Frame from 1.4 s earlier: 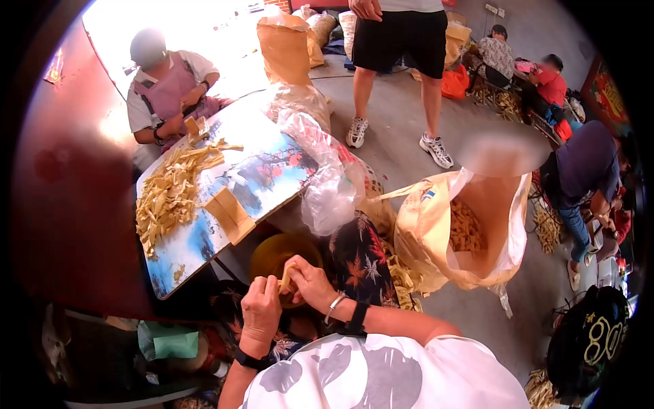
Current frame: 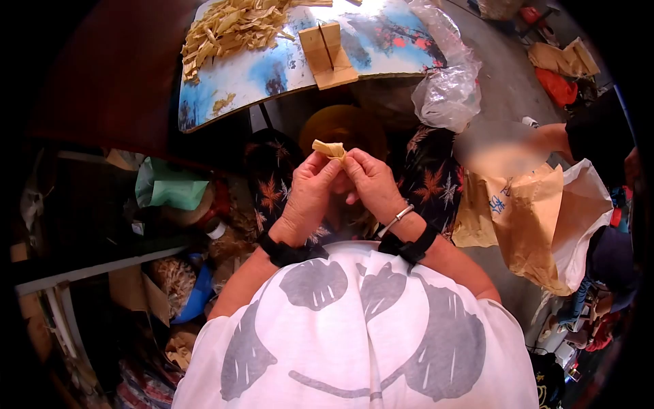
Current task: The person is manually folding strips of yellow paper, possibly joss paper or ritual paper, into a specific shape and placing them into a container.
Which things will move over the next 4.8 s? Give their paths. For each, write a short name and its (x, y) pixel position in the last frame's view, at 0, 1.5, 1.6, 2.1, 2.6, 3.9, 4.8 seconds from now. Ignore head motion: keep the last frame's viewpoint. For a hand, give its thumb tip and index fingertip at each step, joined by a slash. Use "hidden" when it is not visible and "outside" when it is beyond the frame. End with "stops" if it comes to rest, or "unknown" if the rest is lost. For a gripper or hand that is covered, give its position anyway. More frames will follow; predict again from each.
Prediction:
long pale yellow strip: (330, 150) (328, 49) (329, 41) (290, 51) (307, 112) (348, 176) (348, 164)
left hand: (336, 158)/(342, 148) (310, 56)/(308, 61) (312, 46)/(309, 52) (288, 59)/(294, 64) (329, 109)/(331, 107) (341, 176)/(345, 164) (338, 161)/(339, 152)
right hand: (344, 158)/(338, 166) (347, 39)/(350, 47) (347, 33)/(350, 38) (359, 52)/(356, 55) (344, 117)/(343, 121) (356, 156)/(357, 156) (358, 152)/(346, 156)

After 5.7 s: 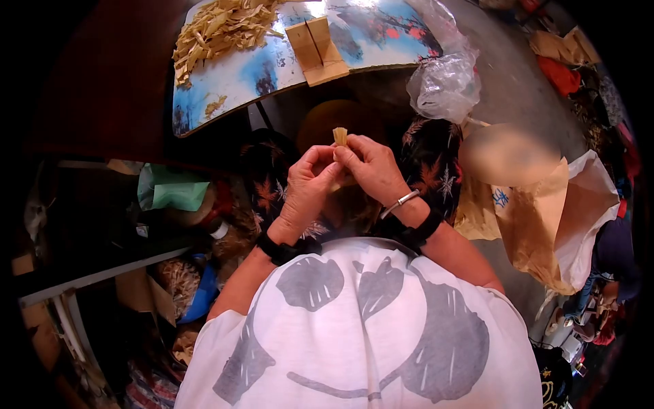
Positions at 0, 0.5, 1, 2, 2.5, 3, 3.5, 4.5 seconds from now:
long pale yellow strip: (340, 139) (333, 146) (314, 35) (331, 109) (336, 149) (339, 161) (344, 163) (320, 145)
left hand: (342, 163)/(341, 152) (320, 152)/(323, 156) (296, 44)/(297, 49) (315, 137)/(327, 149) (332, 146)/(339, 145) (333, 154)/(335, 147) (328, 157)/(342, 140) (293, 142)/(295, 142)
right hand: (339, 150)/(343, 149) (341, 134)/(344, 135) (332, 28)/(334, 31) (335, 119)/(334, 114) (336, 154)/(334, 150) (350, 156)/(345, 151) (344, 147)/(344, 146) (359, 158)/(353, 143)

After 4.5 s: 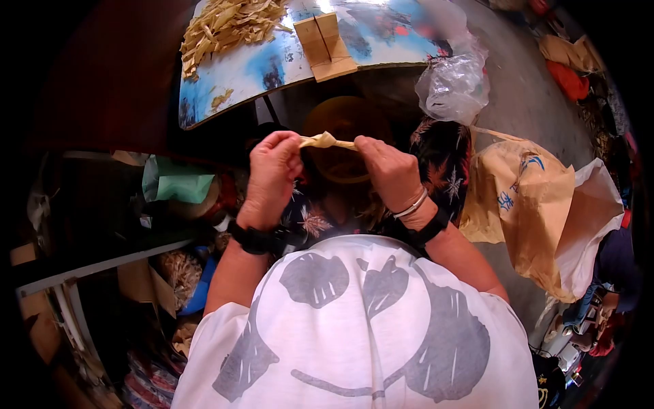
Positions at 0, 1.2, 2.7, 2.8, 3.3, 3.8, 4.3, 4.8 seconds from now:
long pale yellow strip: (326, 141) (351, 128) (322, 76) (347, 92) (342, 162) (348, 155) (344, 151) (332, 136)
left hand: (299, 137)/(301, 138) (337, 150)/(342, 157) (318, 84)/(323, 80) (341, 103)/(343, 100) (336, 161)/(341, 153) (335, 149)/(347, 130) (333, 150)/(336, 148) (322, 143)/(326, 134)
right hand: (365, 156)/(359, 141) (335, 142)/(341, 140) (340, 86)/(350, 81) (335, 93)/(334, 88) (349, 156)/(353, 153) (350, 142)/(343, 152) (350, 140)/(340, 153) (348, 147)/(348, 149)

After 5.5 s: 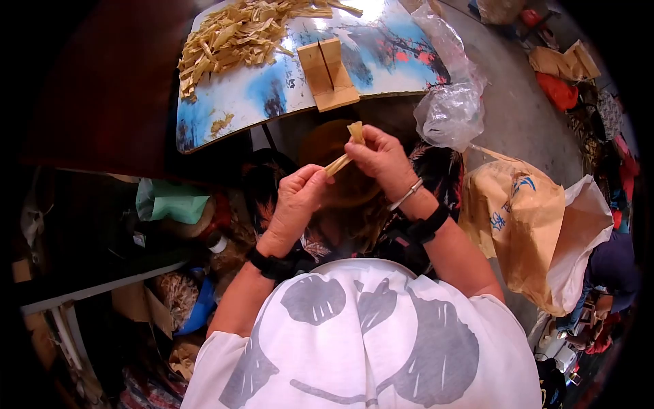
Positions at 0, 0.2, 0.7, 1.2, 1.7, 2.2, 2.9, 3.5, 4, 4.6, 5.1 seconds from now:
long pale yellow strip: (340, 162) (333, 134) (299, 66) (353, 116) (348, 182) (342, 184) (335, 176) (317, 162) (348, 156) (332, 128) (307, 58)
left hand: (325, 172)/(332, 180) (316, 143)/(322, 151) (300, 64)/(305, 72) (345, 131)/(344, 119) (343, 185)/(348, 175) (331, 177)/(340, 168) (321, 172)/(321, 172) (323, 171)/(326, 163) (334, 179)/(335, 177) (316, 138)/(319, 141) (309, 66)/(310, 70)
right hand: (347, 146)/(348, 146) (346, 113)/(347, 120) (345, 62)/(348, 62) (337, 119)/(342, 113) (348, 178)/(350, 170) (342, 175)/(344, 175) (344, 182)/(344, 173) (335, 189)/(339, 179) (335, 168)/(338, 165) (345, 116)/(342, 121) (340, 58)/(347, 61)

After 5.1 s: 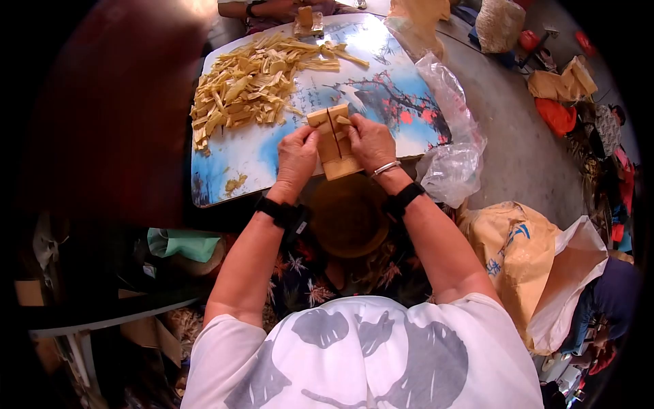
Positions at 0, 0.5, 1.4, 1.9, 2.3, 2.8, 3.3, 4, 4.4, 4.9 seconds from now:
long pale yellow strip: (316, 123) (347, 183) (338, 234) (327, 234) (329, 219) (327, 219) (353, 198) (334, 153) (308, 134) (347, 189)
left hand: (318, 131)/(319, 135) (339, 191)/(340, 180) (323, 231)/(331, 217) (320, 227)/(326, 211) (325, 223)/(326, 223) (318, 215)/(321, 209) (341, 219)/(342, 214) (316, 159)/(318, 162) (307, 132)/(310, 140) (337, 196)/(341, 194)
right hand: (347, 124)/(353, 127) (333, 191)/(338, 180) (343, 213)/(342, 220) (335, 228)/(326, 230) (332, 225)/(330, 224) (352, 221)/(347, 216) (342, 212)/(352, 197) (351, 141)/(348, 147) (350, 129)/(356, 128) (338, 192)/(339, 184)

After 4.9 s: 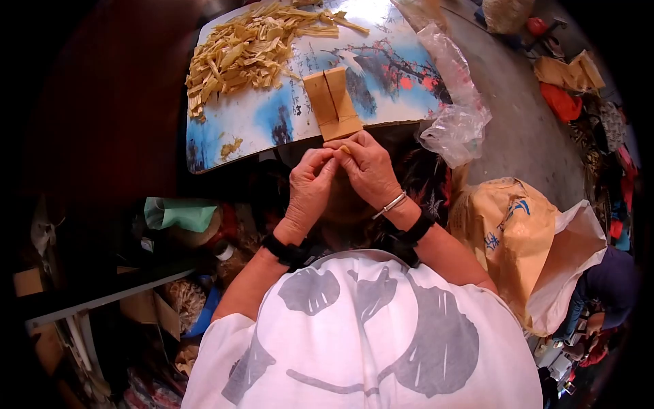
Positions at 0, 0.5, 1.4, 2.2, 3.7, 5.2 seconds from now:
long pale yellow strip: (344, 150) (346, 164) (349, 186) (350, 188) (350, 169) (322, 134)
left hand: (334, 157)/(338, 155) (333, 192)/(338, 193) (339, 194)/(341, 190) (343, 186)/(351, 177) (341, 188)/(344, 192) (332, 139)/(331, 143)
right hand: (335, 153)/(336, 145) (335, 216)/(321, 193) (347, 191)/(355, 179) (354, 185)/(348, 185) (344, 178)/(349, 175) (335, 151)/(339, 149)

